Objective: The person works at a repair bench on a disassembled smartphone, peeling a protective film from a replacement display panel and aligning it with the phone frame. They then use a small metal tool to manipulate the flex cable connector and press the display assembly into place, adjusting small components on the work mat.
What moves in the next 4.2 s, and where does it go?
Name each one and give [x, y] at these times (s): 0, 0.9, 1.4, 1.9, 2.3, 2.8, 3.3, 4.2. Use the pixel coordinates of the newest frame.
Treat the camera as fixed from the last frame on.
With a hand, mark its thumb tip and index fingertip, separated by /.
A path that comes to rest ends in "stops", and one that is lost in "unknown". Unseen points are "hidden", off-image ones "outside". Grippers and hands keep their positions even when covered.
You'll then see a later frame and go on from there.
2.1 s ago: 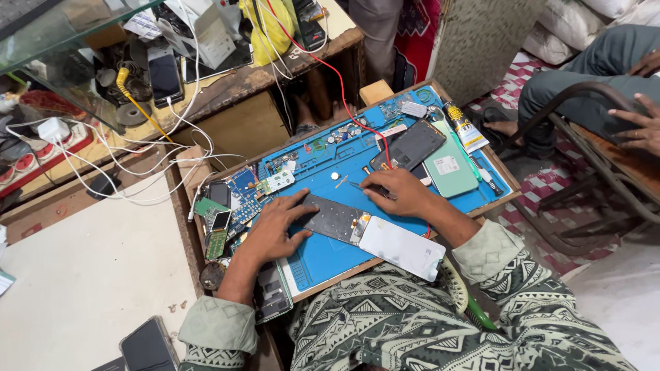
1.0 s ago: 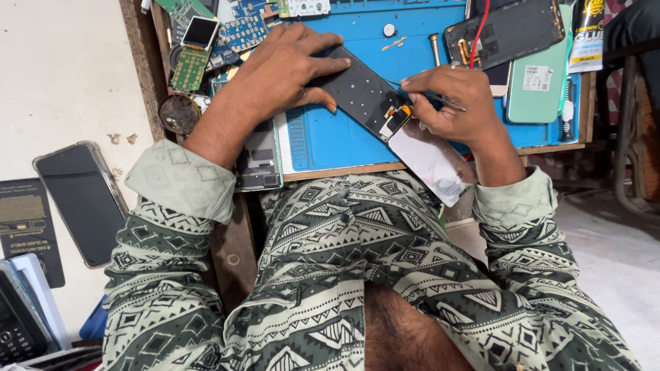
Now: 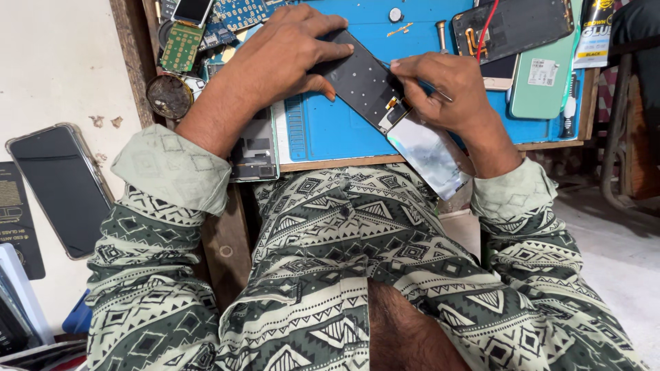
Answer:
thin metal tweezers: [419, 80] [445, 94] [445, 96] [443, 98] [429, 91] [439, 97] [426, 83] [423, 73]
left hand: [327, 99]/[349, 49] [357, 127]/[384, 58] [355, 128]/[384, 59] [355, 128]/[384, 60] [354, 126]/[383, 59] [354, 126]/[381, 57] [350, 123]/[383, 32] [351, 119]/[364, 38]
right hand: [405, 76]/[398, 68] [432, 91]/[430, 85] [431, 92]/[429, 86] [427, 93]/[425, 87] [417, 87]/[414, 83] [425, 93]/[422, 87] [412, 80]/[405, 73] [409, 69]/[405, 61]

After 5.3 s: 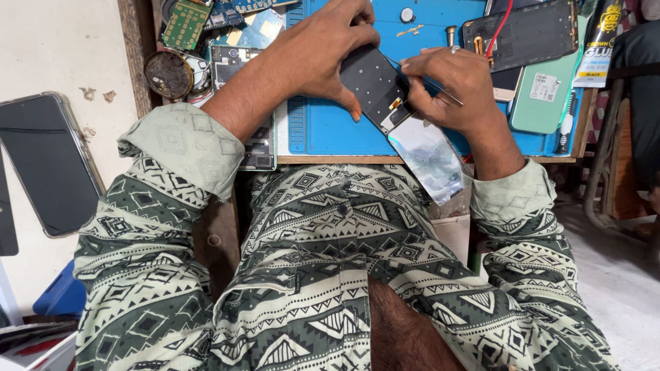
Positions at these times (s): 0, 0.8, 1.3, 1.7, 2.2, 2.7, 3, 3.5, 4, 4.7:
thin metal tweezers: [426, 80] [418, 78] [426, 80] [424, 81] [413, 79] [427, 88] [432, 83] [427, 82] [415, 75] [413, 71]
left hand: [352, 120]/[374, 40] [352, 118]/[372, 35] [352, 116]/[371, 33] [351, 114]/[371, 33] [351, 116]/[369, 35] [353, 115]/[370, 33] [351, 115]/[370, 32] [351, 114]/[370, 31] [352, 115]/[370, 32] [348, 112]/[372, 10]
right hand: [412, 76]/[409, 68] [404, 72]/[401, 64] [410, 73]/[409, 67] [408, 73]/[407, 67] [401, 73]/[400, 67] [413, 81]/[411, 75] [415, 77]/[414, 70] [410, 77]/[408, 69] [400, 67]/[396, 59] [399, 64]/[396, 58]

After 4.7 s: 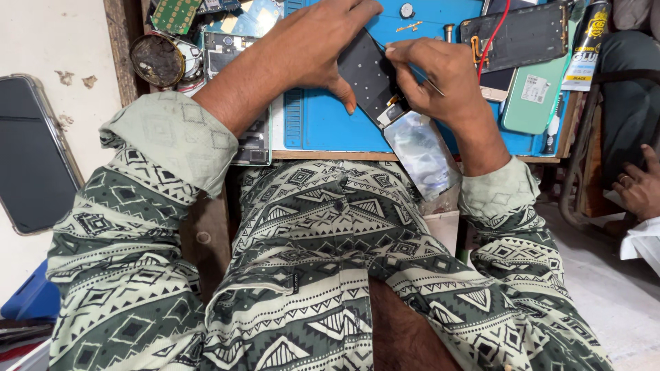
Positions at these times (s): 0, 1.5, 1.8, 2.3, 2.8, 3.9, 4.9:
thin metal tweezers: [414, 69] [440, 81] [457, 68] [453, 73] [451, 75] [445, 77] [418, 68]
left hand: [345, 108]/[375, 5] [351, 106]/[373, 28] [379, 67]/[385, 43] [382, 55]/[378, 50] [377, 60]/[375, 51] unknown
right hand: [399, 62]/[397, 55] [420, 70]/[417, 62] [445, 58]/[442, 53] [441, 67]/[440, 61] [440, 69]/[438, 63] [424, 68]/[426, 60] [405, 64]/[401, 58]

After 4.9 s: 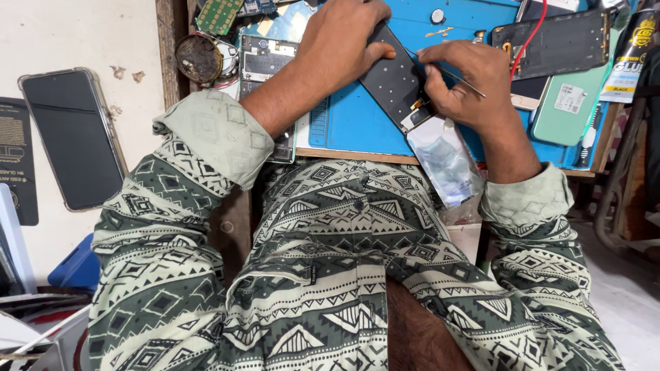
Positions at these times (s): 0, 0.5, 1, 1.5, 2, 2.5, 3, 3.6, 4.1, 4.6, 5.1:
thin metal tweezers: [447, 72] [445, 69] [445, 68] [433, 64] [443, 59] [441, 61] [431, 57] [437, 61] [425, 45] [427, 43] [444, 54]
right hand: [433, 69]/[430, 62] [428, 65]/[426, 58] [426, 63]/[425, 57] [418, 58]/[414, 49] [426, 53]/[422, 48] [423, 55]/[419, 47] [417, 50]/[410, 42] [423, 53]/[417, 45] [413, 38]/[408, 37] [414, 40]/[408, 34] [425, 47]/[422, 42]

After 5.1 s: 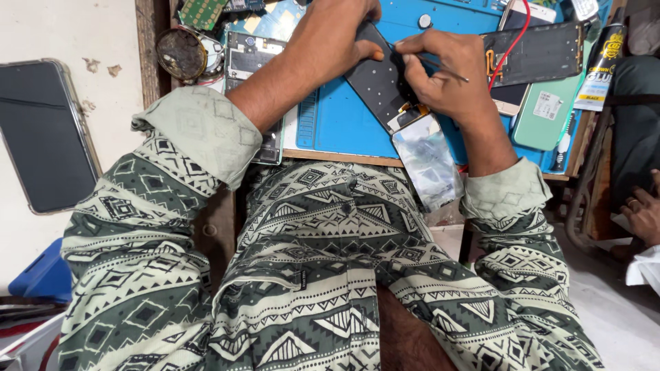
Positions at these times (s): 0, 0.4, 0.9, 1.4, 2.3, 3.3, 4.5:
thin metal tweezers: [429, 62] [448, 52] [440, 55] [442, 56] [436, 50] [431, 57] [429, 60]
left hand: [382, 56]/[372, 14] [383, 54]/[383, 30] [384, 54]/[383, 34] [389, 52]/[372, 25] [409, 20]/[406, 10] [379, 36]/[391, 29] [372, 39]/[385, 33]
right hand: [410, 54]/[408, 49] [428, 40]/[422, 36] [422, 44]/[416, 40] [419, 46]/[414, 38] [416, 46]/[413, 32] [415, 51]/[409, 39] [409, 58]/[407, 43]

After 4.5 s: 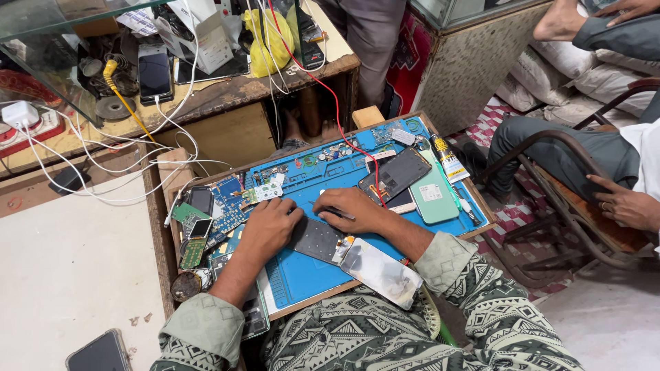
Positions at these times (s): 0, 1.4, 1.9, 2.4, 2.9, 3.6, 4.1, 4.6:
left hand: [294, 220]/[300, 212] [304, 220]/[306, 216] [300, 221]/[308, 214] [300, 219]/[307, 213] [301, 228]/[304, 221] outside unknown

